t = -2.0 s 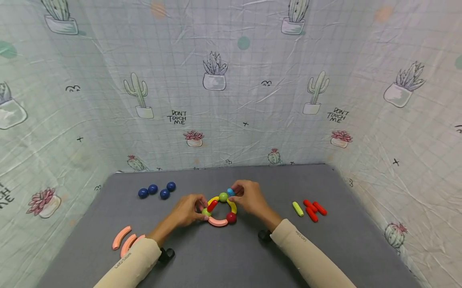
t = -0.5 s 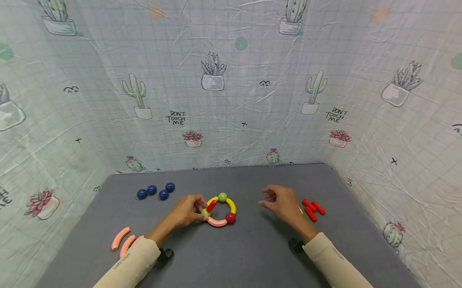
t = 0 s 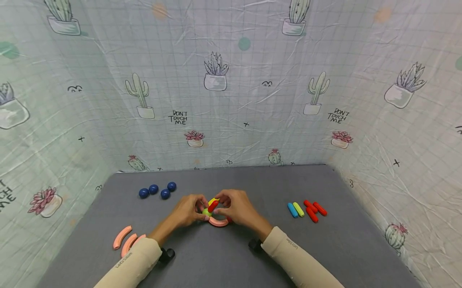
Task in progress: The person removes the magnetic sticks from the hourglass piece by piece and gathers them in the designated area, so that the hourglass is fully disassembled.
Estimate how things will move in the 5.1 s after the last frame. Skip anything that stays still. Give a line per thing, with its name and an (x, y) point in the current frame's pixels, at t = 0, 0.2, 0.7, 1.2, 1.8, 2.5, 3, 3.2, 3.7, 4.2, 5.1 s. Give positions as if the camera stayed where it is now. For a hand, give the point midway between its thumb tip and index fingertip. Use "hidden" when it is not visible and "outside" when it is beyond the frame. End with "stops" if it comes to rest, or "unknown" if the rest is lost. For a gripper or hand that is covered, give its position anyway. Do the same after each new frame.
short red magnetic stick: (213, 206) (213, 205) (218, 201) (249, 197) (283, 206) stops
green magnetic ball: (206, 213) (206, 213) (206, 213) (206, 213) (206, 213) (209, 209) (210, 212) (210, 213) (209, 212) (208, 210) (182, 188)
left hand: (206, 214) (206, 214) (207, 214) (207, 214) (207, 213) (210, 210) (212, 215) (212, 216) (210, 215) (209, 214) (179, 192)
right hand: (213, 206) (208, 208) (214, 203) (247, 200) (284, 208) (237, 206) (223, 217) stops

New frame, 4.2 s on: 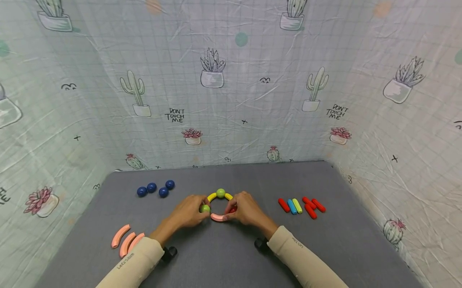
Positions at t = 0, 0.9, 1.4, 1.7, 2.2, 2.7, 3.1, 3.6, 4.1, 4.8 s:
green magnetic ball: (205, 210) (176, 188) (175, 191) (190, 200) stops
red magnetic ball: (232, 210) (231, 213) (225, 214) (222, 215) (221, 215) (221, 214) (220, 214) (220, 215) (221, 215) (217, 216)
curved pink magnetic stick: (219, 218) (216, 218) (211, 217) (208, 216) (209, 216) (210, 222) (192, 223) (157, 232) (154, 235) (149, 239)
curved yellow magnetic stick: (229, 197) (229, 197) (227, 198) (228, 204) (229, 206) (228, 207) (229, 209) (229, 209) (230, 209) (229, 213)
curved yellow magnetic stick: (212, 197) (209, 198) (209, 196) (209, 194) (210, 193) (211, 193) (215, 191) (217, 191) (217, 191) (224, 193)
left hand: (207, 212) (176, 190) (174, 192) (183, 193) (212, 218) (212, 223) (195, 226) (162, 231) (158, 229) (211, 219)

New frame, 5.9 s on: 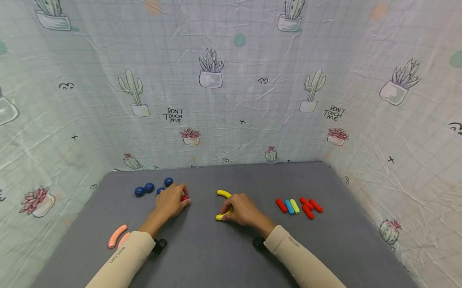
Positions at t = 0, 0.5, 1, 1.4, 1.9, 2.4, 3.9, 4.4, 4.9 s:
green magnetic ball: hidden (232, 201) (230, 206) (227, 209) (227, 210) (221, 211) (215, 213) (180, 190) (156, 180)
curved yellow magnetic stick: (224, 215) (226, 215) (221, 216) (219, 219) (200, 222) (157, 238) (153, 240) stops
curved yellow magnetic stick: (224, 194) (224, 193) (226, 193) (229, 193) (229, 194) (227, 200) (224, 214) stops
left hand: (187, 198) (208, 210) (223, 218) (221, 220) (203, 224) (163, 235) (217, 214) (183, 191) (158, 180)
right hand: (220, 218) (226, 203) (225, 207) (222, 210) (222, 210) (225, 205) (222, 214) (227, 214) (227, 215)

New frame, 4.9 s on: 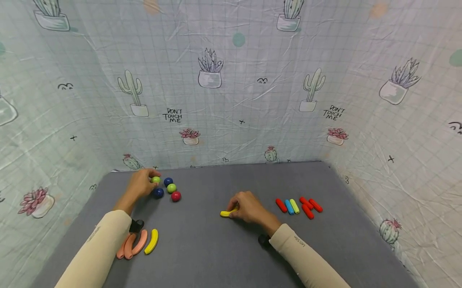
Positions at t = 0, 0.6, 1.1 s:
curved yellow magnetic stick: (227, 214) (226, 215) (196, 236)
right hand: (227, 215) (223, 219) (194, 238)

